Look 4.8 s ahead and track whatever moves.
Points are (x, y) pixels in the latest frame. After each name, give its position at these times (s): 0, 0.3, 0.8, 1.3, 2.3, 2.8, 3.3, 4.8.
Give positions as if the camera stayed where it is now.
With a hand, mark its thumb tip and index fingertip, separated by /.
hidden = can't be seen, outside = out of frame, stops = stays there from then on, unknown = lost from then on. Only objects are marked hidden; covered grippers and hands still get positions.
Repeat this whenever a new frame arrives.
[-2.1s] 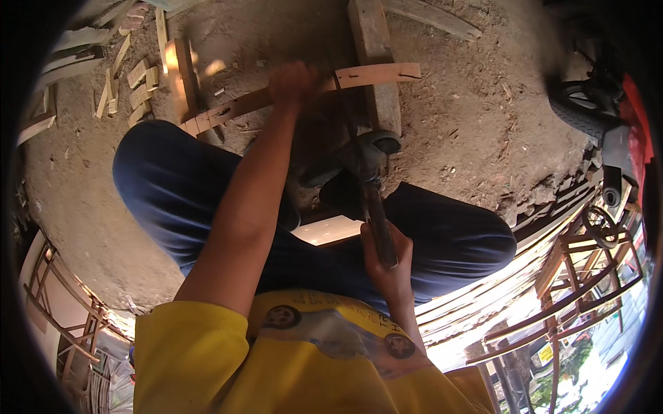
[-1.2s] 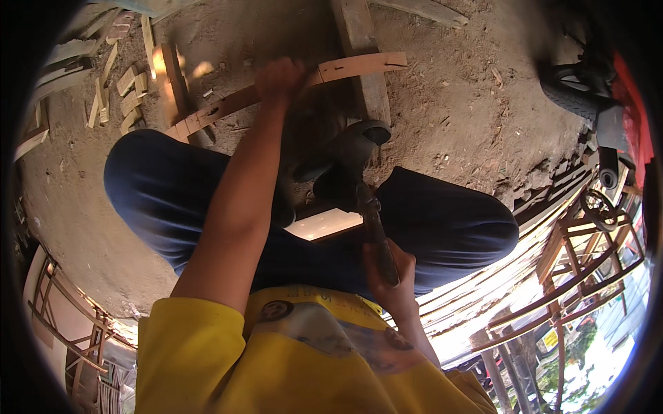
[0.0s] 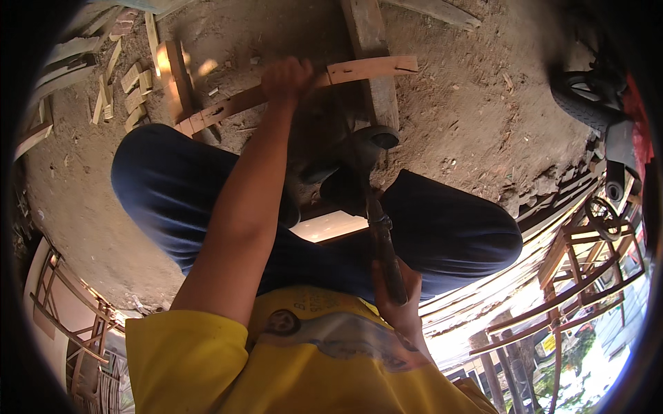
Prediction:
hand saw: (370, 195) (369, 186) (366, 165) (351, 130) (346, 168) (351, 140) (367, 181) (359, 177)
right hand: (372, 254)/(374, 256) (373, 247)/(374, 248) (367, 218)/(370, 226) (360, 195)/(360, 197) (355, 239)/(361, 248) (355, 203)/(357, 207) (373, 236)/(374, 241) (359, 226)/(361, 231)

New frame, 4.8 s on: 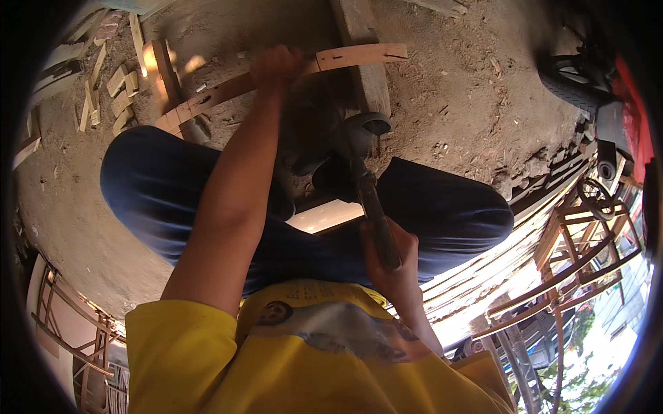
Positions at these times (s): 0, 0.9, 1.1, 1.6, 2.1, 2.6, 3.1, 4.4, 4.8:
hand saw: (357, 166) (341, 123) (345, 120) (347, 141) (358, 161) (343, 108) (357, 153) (346, 152) (347, 116)
curved wooden piece with nails: (279, 72) (293, 75) (295, 73) (291, 70) stops
left hand: (296, 50)/(284, 59) (308, 54)/(298, 62) (312, 56)/(301, 62) (307, 50)/(298, 57) (304, 50)/(294, 57) (302, 52)/(293, 59) (302, 49)/(292, 59) stops
right hand: (360, 215)/(361, 219) (355, 204)/(356, 194) (364, 196)/(364, 196) (358, 204)/(358, 202) (373, 221)/(371, 207) (359, 191)/(359, 184) (368, 224)/(369, 224) (360, 222)/(364, 228) (360, 196)/(358, 195)

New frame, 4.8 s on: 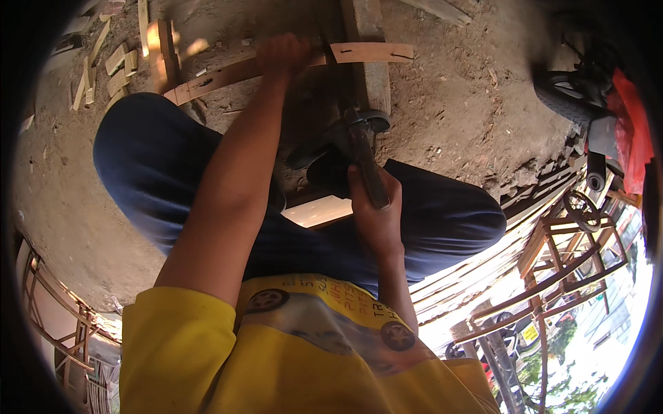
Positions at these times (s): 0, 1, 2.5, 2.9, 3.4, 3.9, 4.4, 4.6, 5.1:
hand saw: (349, 109) (360, 166) (350, 123) (349, 109) (354, 141) (359, 158) (399, 160) (385, 154) (363, 122)
left hand: (304, 39)/(291, 47) (301, 37)/(289, 47) (302, 39)/(289, 49) (300, 39)/(286, 48) (297, 45)/(284, 54) (300, 37)/(286, 46) (307, 36)/(295, 43) (306, 31)/(293, 34) (313, 59)/(299, 36)
right hand: (358, 189)/(356, 188) (362, 223)/(361, 221) (355, 196)/(353, 189) (352, 183)/(352, 187) (352, 195)/(352, 198) (366, 224)/(366, 228) (393, 241)/(393, 239) (386, 237)/(386, 234) (364, 200)/(364, 206)

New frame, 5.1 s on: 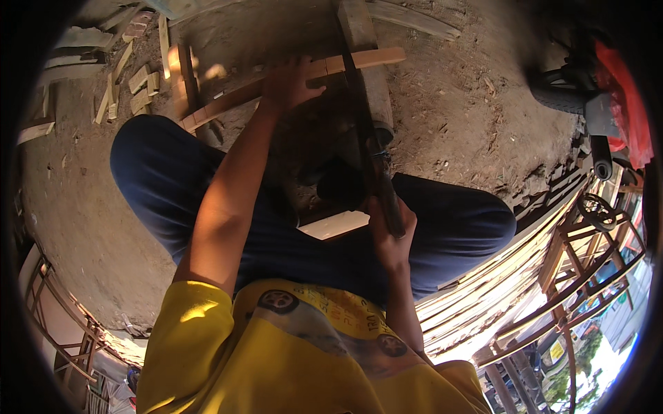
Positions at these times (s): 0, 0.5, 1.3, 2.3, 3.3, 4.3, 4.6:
hand saw: (366, 126) (346, 104) (338, 86) (357, 158) (357, 139) (361, 136) (353, 125)
right hand: (372, 200)/(373, 208) (350, 160)/(353, 172) (342, 138)/(342, 147) (361, 217)/(362, 221) (364, 200)/(365, 205) (372, 196)/(370, 198) (364, 176)/(362, 179)

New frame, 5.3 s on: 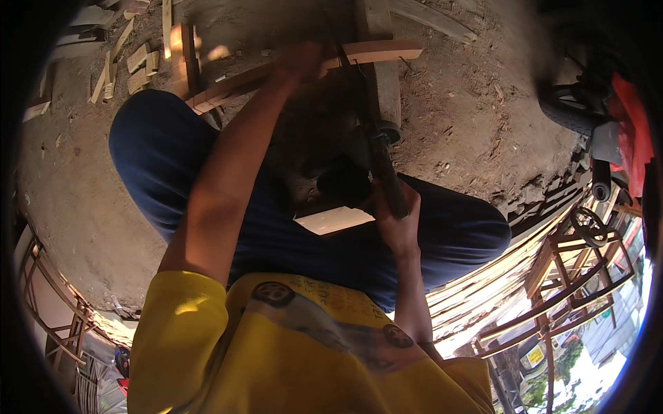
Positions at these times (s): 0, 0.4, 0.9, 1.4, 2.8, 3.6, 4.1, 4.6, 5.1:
hand saw: (368, 124) (372, 143) (371, 128) (364, 119) (367, 130) (363, 106) (357, 95) (369, 140) (373, 139)
right hand: (375, 180)/(374, 186) (377, 198)/(377, 203) (384, 194)/(383, 199) (370, 181)/(369, 183) (368, 180)/(368, 186) (361, 166)/(363, 168) (363, 160)/(361, 163) (369, 189)/(368, 188) (373, 203)/(371, 205)

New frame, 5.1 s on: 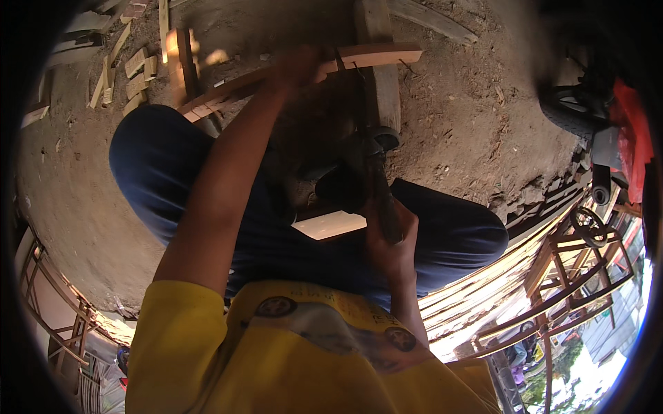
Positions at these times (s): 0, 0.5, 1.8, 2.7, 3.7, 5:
hand saw: (370, 147) (368, 145) (370, 166) (365, 130) (365, 161) (359, 157)
left hand: (320, 76)/(319, 60) (320, 74)/(314, 60) (320, 74)/(314, 60) (323, 74)/(314, 61) (321, 70)/(312, 58) (310, 70)/(305, 54)
right hand: (370, 210)/(368, 212) (371, 203)/(372, 207) (367, 196)/(367, 200) (368, 188)/(367, 190) (363, 207)/(364, 208) (353, 213)/(357, 190)

